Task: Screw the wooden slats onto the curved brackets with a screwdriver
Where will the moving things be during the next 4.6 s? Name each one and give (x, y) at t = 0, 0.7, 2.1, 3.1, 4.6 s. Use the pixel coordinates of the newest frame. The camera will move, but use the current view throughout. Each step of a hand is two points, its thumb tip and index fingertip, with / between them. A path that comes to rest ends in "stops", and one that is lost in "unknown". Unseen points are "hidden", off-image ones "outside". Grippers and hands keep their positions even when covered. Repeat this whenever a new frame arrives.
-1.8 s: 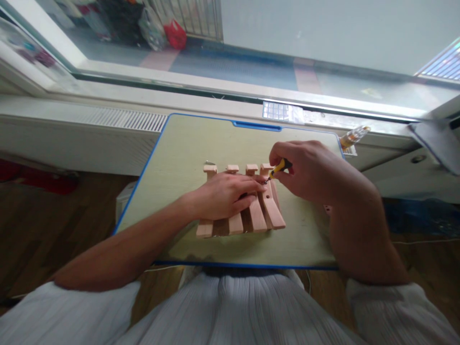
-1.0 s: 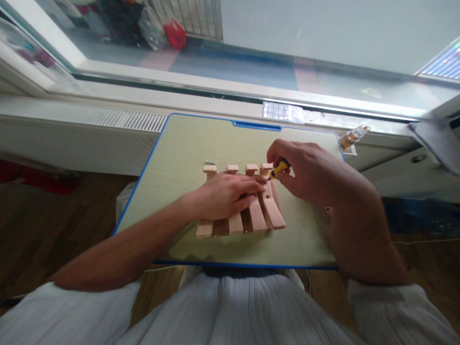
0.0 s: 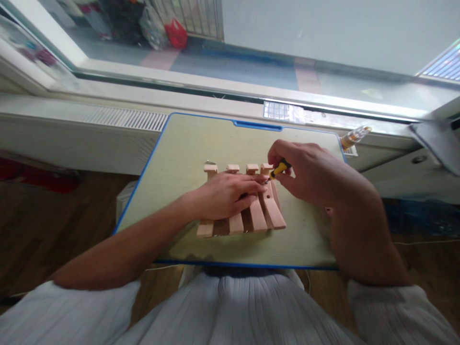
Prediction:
right hand: (284, 173)/(273, 166) (276, 166)/(277, 165) (283, 174)/(271, 167) (282, 171)/(272, 166) (270, 164)/(269, 153)

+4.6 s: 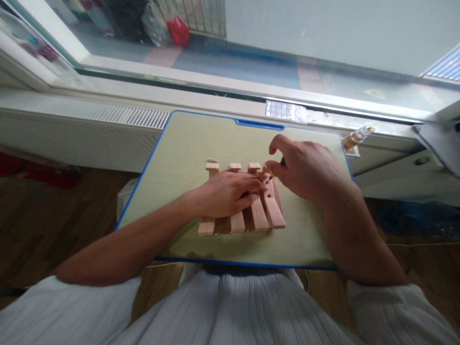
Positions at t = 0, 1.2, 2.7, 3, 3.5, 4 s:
right hand: (272, 163)/(271, 152) (272, 168)/(275, 159) (283, 175)/(270, 173) (281, 171)/(268, 166) (273, 171)/(271, 158) (287, 176)/(268, 174)

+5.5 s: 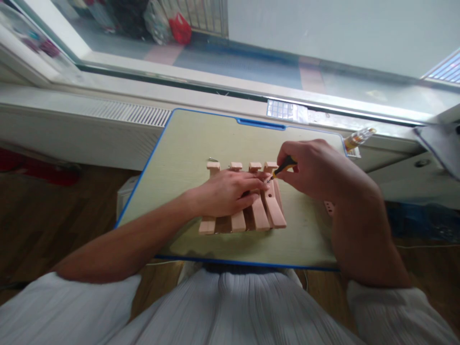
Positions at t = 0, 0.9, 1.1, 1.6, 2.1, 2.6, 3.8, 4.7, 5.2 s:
right hand: (286, 170)/(280, 168) (284, 175)/(277, 171) (284, 173)/(278, 170) (269, 169)/(288, 168) (283, 178)/(282, 167) (282, 173)/(285, 171) (281, 169)/(280, 158) (285, 159)/(302, 165) (283, 161)/(304, 170)

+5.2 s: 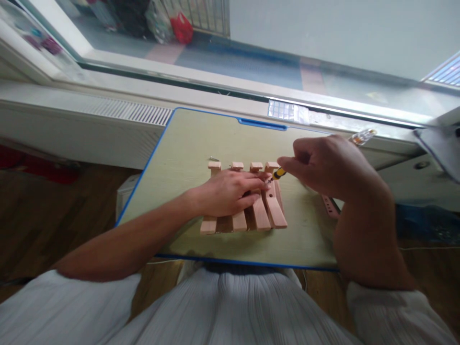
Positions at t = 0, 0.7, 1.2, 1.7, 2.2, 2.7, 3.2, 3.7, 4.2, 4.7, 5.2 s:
right hand: (284, 161)/(305, 170) (296, 172)/(288, 165) (292, 164)/(292, 164) (289, 160)/(298, 162) (298, 167)/(289, 162) (281, 166)/(295, 167) (292, 166)/(281, 160) (288, 162)/(293, 163) (284, 164)/(283, 163) (283, 167)/(280, 167) (276, 160)/(294, 166)

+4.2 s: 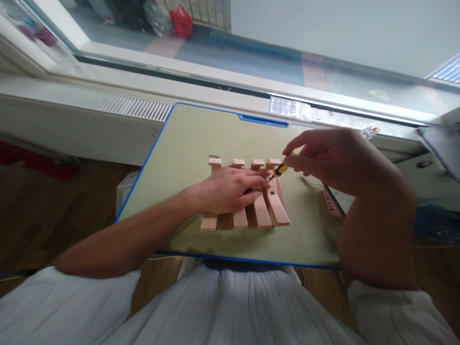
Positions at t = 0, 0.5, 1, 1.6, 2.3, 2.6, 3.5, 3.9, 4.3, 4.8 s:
right hand: (287, 161)/(286, 160) (286, 163)/(283, 164) (279, 157)/(297, 163) (292, 168)/(288, 168) (283, 162)/(284, 158) (293, 165)/(290, 165) (292, 167)/(287, 160) (290, 167)/(292, 163) (280, 161)/(301, 168) (294, 169)/(285, 166)

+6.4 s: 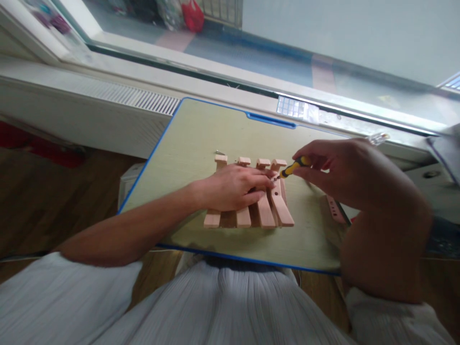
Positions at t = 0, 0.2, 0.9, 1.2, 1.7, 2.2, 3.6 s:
yellow and black screwdriver: (292, 168) (291, 167) (287, 171) (293, 160) (301, 171) (308, 176) (324, 185)
small metal screw: (220, 152) (220, 152) (220, 152) (220, 152) (220, 152) hidden (280, 194)
left hand: (264, 193)/(275, 191) (263, 193)/(275, 191) (264, 193)/(275, 191) (263, 193)/(276, 190) (262, 192)/(277, 191) (216, 153)/(219, 149) (279, 196)/(284, 199)
right hand: (296, 168)/(298, 167) (292, 168)/(299, 168) (285, 162)/(312, 170) (279, 166)/(298, 167) (293, 172)/(307, 172) (305, 171)/(310, 177) (316, 176)/(322, 183)

